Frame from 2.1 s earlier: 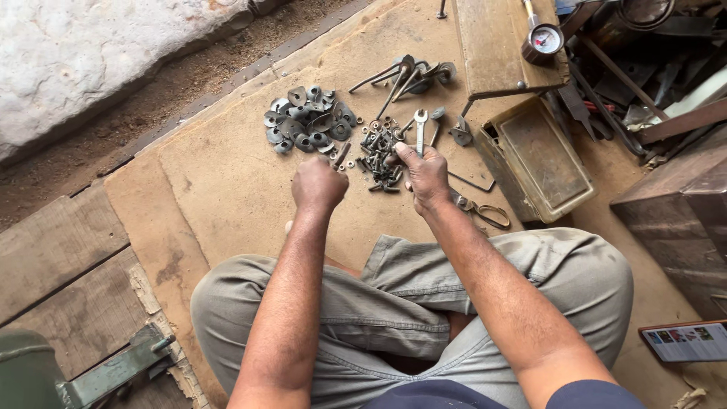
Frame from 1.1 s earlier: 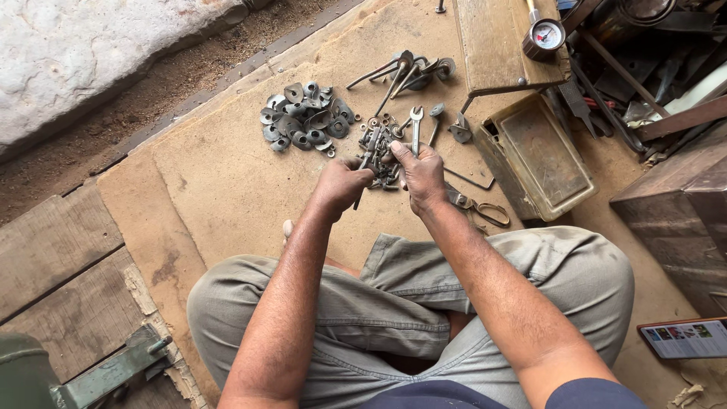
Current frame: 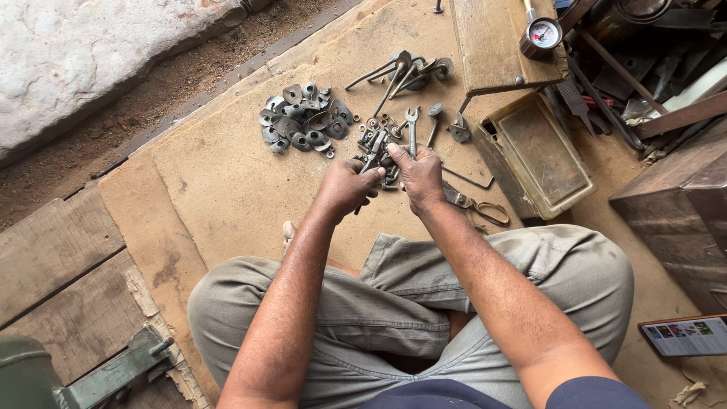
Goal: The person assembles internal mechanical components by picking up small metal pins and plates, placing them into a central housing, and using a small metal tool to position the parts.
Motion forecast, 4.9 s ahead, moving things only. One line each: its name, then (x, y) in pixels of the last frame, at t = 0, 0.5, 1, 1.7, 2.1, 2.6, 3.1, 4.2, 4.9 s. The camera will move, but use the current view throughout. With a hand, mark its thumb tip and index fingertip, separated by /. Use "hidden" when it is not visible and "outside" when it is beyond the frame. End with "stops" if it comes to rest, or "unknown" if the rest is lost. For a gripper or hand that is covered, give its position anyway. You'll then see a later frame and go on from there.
dark metal pliers: (369, 162) (363, 165) (358, 150) (349, 137) (357, 138) (361, 139) (360, 138) (355, 138) (369, 153)
small silver open-end wrench: (412, 134) (408, 130) (400, 141) (379, 175) (382, 169) (383, 166) (380, 166) (364, 167) (398, 148)
small bolt with nut: hidden hidden hidden (361, 124) (369, 127) (373, 128) (373, 125) (362, 122) (385, 132)
left hand: (382, 172)/(376, 184) (371, 155)/(366, 164) (354, 143)/(366, 162) (344, 136)/(357, 163) (355, 137)/(360, 157) (360, 141)/(357, 164) (360, 140)/(359, 165) (350, 133)/(358, 166) (365, 145)/(367, 182)
right hand: (392, 147)/(390, 153) (407, 137)/(395, 151) (395, 150)/(392, 146) (382, 159)/(370, 168) (387, 155)/(370, 164) (389, 153)/(371, 161) (387, 152)/(369, 161) (359, 190)/(357, 187) (393, 166)/(400, 160)

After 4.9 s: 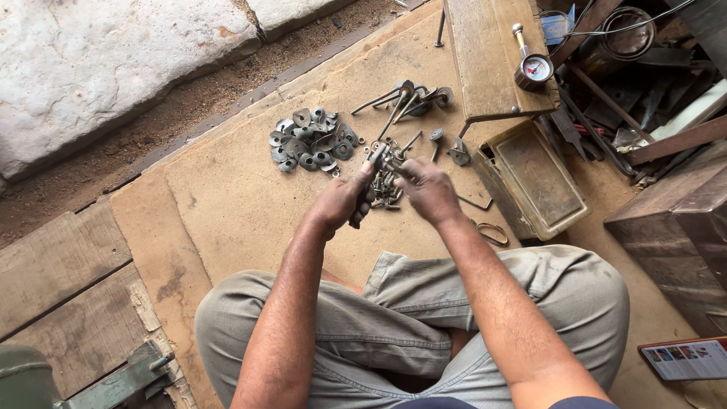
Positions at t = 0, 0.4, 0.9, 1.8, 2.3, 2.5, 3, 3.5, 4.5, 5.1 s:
dark metal pliers: (370, 173) (375, 178) (383, 186) (361, 163) (366, 164) (370, 167) (375, 177) stops
small silver open-end wrench: (399, 168) (410, 171) (416, 163) (381, 172) (406, 164) (396, 165) (403, 167) stops
small bolt with nut: (386, 152) (392, 158) (396, 177) (371, 158) (374, 147) (380, 153) (389, 166) stops
left hand: (367, 164)/(369, 201) (375, 171)/(371, 206) (382, 184)/(368, 209) (357, 166)/(354, 192) (362, 162)/(365, 197) (366, 164)/(369, 200) (379, 198)/(379, 200) (378, 201)/(376, 187) (375, 202)/(371, 175) (383, 181)/(371, 195)
right hand: (393, 185)/(400, 179) (406, 176)/(410, 168) (434, 145)/(434, 135) (374, 178)/(379, 154) (406, 157)/(405, 156) (381, 175)/(386, 171) (393, 168)/(397, 171) (391, 170)/(393, 174) (394, 173)/(396, 175) (396, 167)/(396, 171)

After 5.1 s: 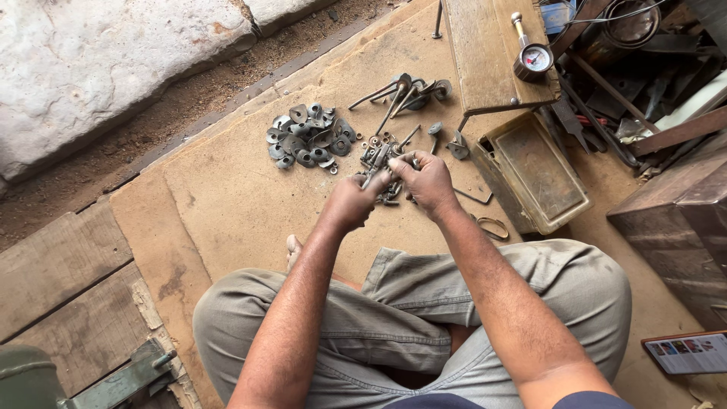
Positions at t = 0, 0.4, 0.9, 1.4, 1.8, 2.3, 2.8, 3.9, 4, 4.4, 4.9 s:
dark metal pliers: (374, 169) (362, 161) (362, 161) (371, 169) (380, 168) (382, 168) (385, 169) (395, 179) (395, 180) (387, 174) (377, 166)
small silver open-end wrench: (407, 160) (411, 161) (415, 161) (443, 140) (433, 145) (426, 148) (424, 150) (417, 146) (410, 146) (369, 182) (433, 142)
small bolt with nut: (391, 161) (388, 157) (385, 152) (382, 147) (392, 148) (396, 150) (399, 152) hidden hidden hidden (391, 148)
left hand: (383, 177)/(371, 191) (361, 166)/(365, 190) (359, 170)/(365, 183) (368, 164)/(379, 195) (373, 162)/(387, 199) (377, 163)/(386, 200) (381, 165)/(383, 204) (392, 181)/(379, 217) (391, 181)/(379, 216) (377, 190)/(373, 216) (373, 161)/(377, 199)
right hand: (395, 162)/(396, 166) (406, 155)/(407, 159) (416, 167)/(415, 163) (451, 124)/(438, 133) (448, 128)/(433, 136) (440, 134)/(420, 142) (434, 133)/(429, 142) (411, 148)/(417, 153) (403, 153)/(418, 145) (376, 183)/(377, 177) (448, 121)/(437, 131)

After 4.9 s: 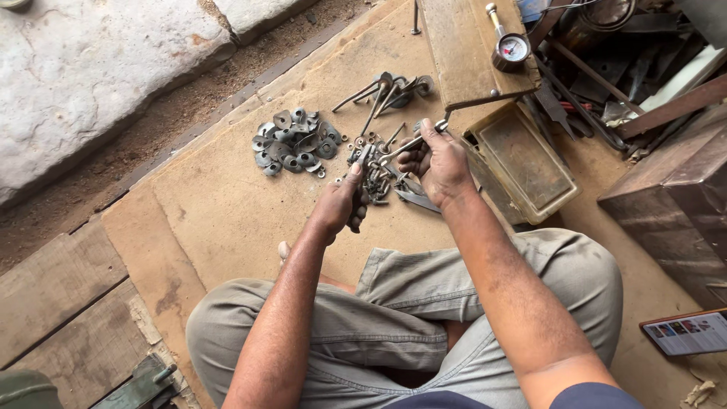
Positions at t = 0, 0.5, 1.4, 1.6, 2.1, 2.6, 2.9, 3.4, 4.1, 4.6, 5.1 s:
dark metal pliers: (360, 169) (363, 170) (366, 169) (366, 169) (364, 168) (361, 168) (363, 168) (369, 171) (358, 181) (367, 182) (379, 196)
small silver open-end wrench: (413, 142) (403, 152) (396, 157) (396, 156) (356, 181) (410, 145) (403, 150) (400, 149) (364, 165) (427, 169) (419, 192)
left hand: (355, 165)/(363, 203) (358, 165)/(367, 202) (359, 165)/(367, 203) (361, 167)/(367, 204) (364, 185)/(365, 214) (358, 166)/(363, 203) (359, 167)/(365, 203) (364, 170)/(364, 209) (354, 175)/(356, 209) (368, 167)/(369, 198) (392, 207)/(389, 220)
right hand: (427, 120)/(417, 131) (421, 134)/(411, 146) (403, 145)/(395, 155) (402, 144)/(398, 154) (366, 183)/(370, 181) (425, 124)/(414, 137) (417, 130)/(407, 144) (410, 128)/(401, 144) (352, 178)/(362, 168) (413, 170)/(411, 170) (408, 195)/(416, 211)

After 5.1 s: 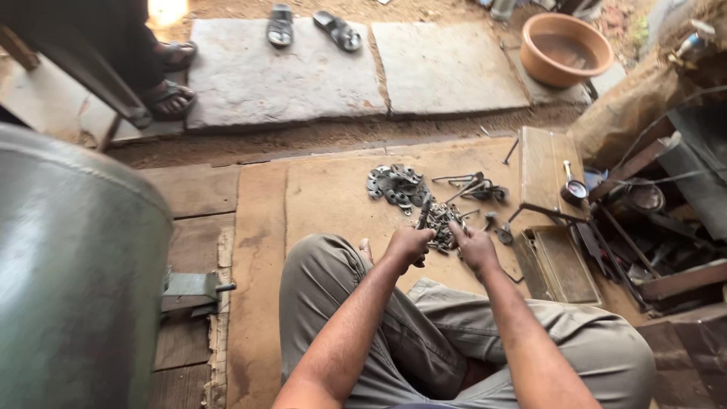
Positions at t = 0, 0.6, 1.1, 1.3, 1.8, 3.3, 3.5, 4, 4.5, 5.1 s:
dark metal pliers: (423, 220) (430, 222) (396, 199) (383, 211) (372, 183) (380, 185) (386, 188) (394, 194) stops
small silver open-end wrench: (461, 226) (453, 223) (429, 196) (430, 197) (409, 191) (418, 187) (424, 183) (420, 185) stops
small bolt with nut: hidden hidden hidden hidden (393, 187) (406, 187) (411, 182) stops
left hand: (433, 234)/(427, 245) (435, 242)/(430, 243) (404, 221)/(403, 212) (393, 220)/(393, 215) (390, 193)/(386, 199) (388, 194)/(389, 203) (393, 199)/(393, 208) (399, 207)/(395, 216) (398, 206)/(397, 211) (399, 209)/(395, 216)
right hand: (450, 226)/(453, 243) (442, 225)/(451, 231) (420, 203)/(429, 210) (419, 205)/(421, 212) (400, 197)/(400, 205) (410, 190)/(412, 206) (413, 185)/(416, 198) (408, 188)/(415, 198) stops

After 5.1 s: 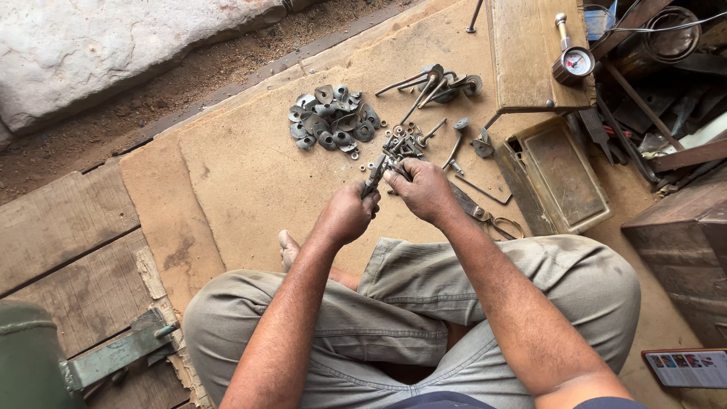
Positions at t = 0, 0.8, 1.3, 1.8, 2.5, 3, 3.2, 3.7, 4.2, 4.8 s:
dark metal pliers: (374, 178) (367, 181) (381, 180) (381, 186) (359, 178) (369, 176) (377, 181) (382, 183) stops
small silver open-end wrench: (400, 169) (396, 165) (401, 166) (401, 166) (425, 160) (443, 139) (435, 140) (420, 149) (415, 153) (417, 155)
left hand: (378, 194)/(373, 203) (383, 198)/(373, 186) (384, 205)/(375, 180) (392, 207)/(391, 208) (386, 198)/(376, 212) (354, 169)/(385, 202) (364, 169)/(388, 204) (369, 170)/(393, 205) (365, 169)/(396, 200) (371, 169)/(394, 205)
right hand: (387, 175)/(397, 184) (388, 176)/(382, 167) (375, 180)/(383, 177) (378, 177)/(384, 172) (415, 166)/(410, 169) (459, 120)/(446, 128) (452, 121)/(437, 130) (438, 131)/(419, 136) (436, 137)/(413, 142) (433, 130)/(416, 141)

